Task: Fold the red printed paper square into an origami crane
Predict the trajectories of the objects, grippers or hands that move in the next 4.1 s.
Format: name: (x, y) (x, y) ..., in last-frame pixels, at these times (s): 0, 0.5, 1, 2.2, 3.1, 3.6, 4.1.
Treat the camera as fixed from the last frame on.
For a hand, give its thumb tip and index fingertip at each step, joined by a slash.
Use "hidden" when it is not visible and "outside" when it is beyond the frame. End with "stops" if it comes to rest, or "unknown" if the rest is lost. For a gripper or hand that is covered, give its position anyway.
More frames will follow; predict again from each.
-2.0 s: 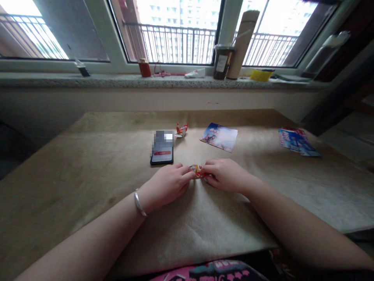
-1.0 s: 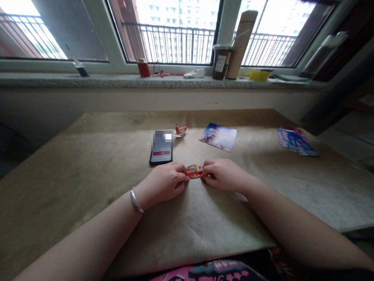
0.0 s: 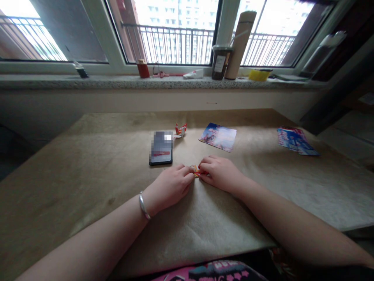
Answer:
left hand: (190, 183)/(195, 180) (190, 180)/(198, 179) (189, 181)/(198, 179) (196, 192)/(197, 178) (187, 178)/(193, 176) stops
right hand: (200, 175)/(202, 174) (200, 174)/(199, 172) (206, 169)/(196, 171) (202, 177)/(196, 177) (198, 177)/(197, 175) stops

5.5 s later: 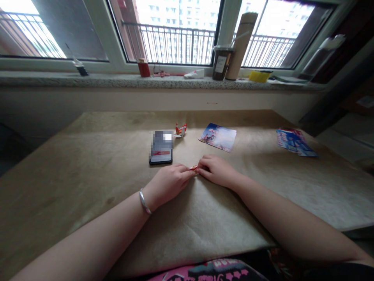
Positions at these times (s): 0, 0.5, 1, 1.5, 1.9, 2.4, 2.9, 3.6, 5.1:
right hand: (198, 170)/(200, 172) (197, 169)/(200, 171) (197, 170)/(200, 171) (197, 169)/(200, 171) (197, 170)/(200, 171) (197, 170)/(200, 170) (199, 173)/(197, 176) (201, 173)/(199, 175) (209, 172)/(207, 173)

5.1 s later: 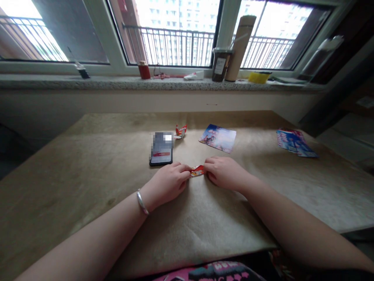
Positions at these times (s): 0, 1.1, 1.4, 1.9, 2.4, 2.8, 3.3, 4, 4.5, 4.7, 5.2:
red printed origami paper: (198, 172) (197, 172) (196, 172) (194, 172) (194, 176) (193, 176) (195, 175) (195, 175) stops
right hand: (209, 173)/(207, 174) (205, 174)/(204, 175) (203, 174)/(203, 172) (198, 174)/(198, 175) (199, 177)/(200, 176) (200, 174)/(198, 174) (198, 170)/(197, 171) (198, 171)/(199, 171) (195, 175)/(197, 174) stops

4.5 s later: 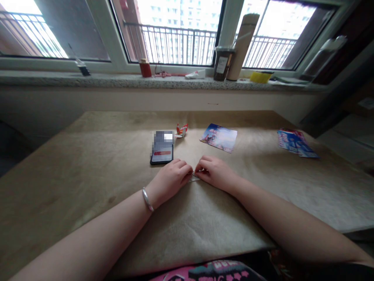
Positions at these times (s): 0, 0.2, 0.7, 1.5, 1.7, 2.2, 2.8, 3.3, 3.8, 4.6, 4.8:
right hand: (196, 174)/(198, 173) (197, 175)/(198, 175) (197, 176)/(198, 176) (200, 175)/(204, 175) (200, 175)/(202, 175) (202, 179)/(198, 180) (201, 176)/(197, 176) (199, 171)/(197, 171) (198, 171)/(197, 171) (197, 174)/(196, 174) (196, 175)/(196, 174)

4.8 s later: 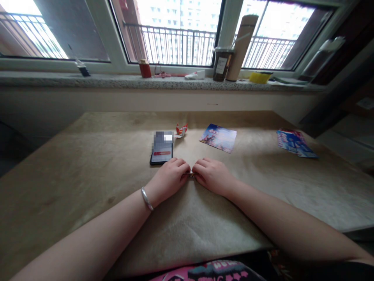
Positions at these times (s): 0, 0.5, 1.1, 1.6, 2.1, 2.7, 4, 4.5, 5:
left hand: (188, 174)/(188, 175) (190, 175)/(191, 174) (189, 176)/(191, 176) (192, 177)/(192, 177) (192, 177)/(195, 174) (193, 179)/(197, 173) (193, 178)/(195, 173) (191, 178)/(192, 175) (189, 177)/(192, 176)

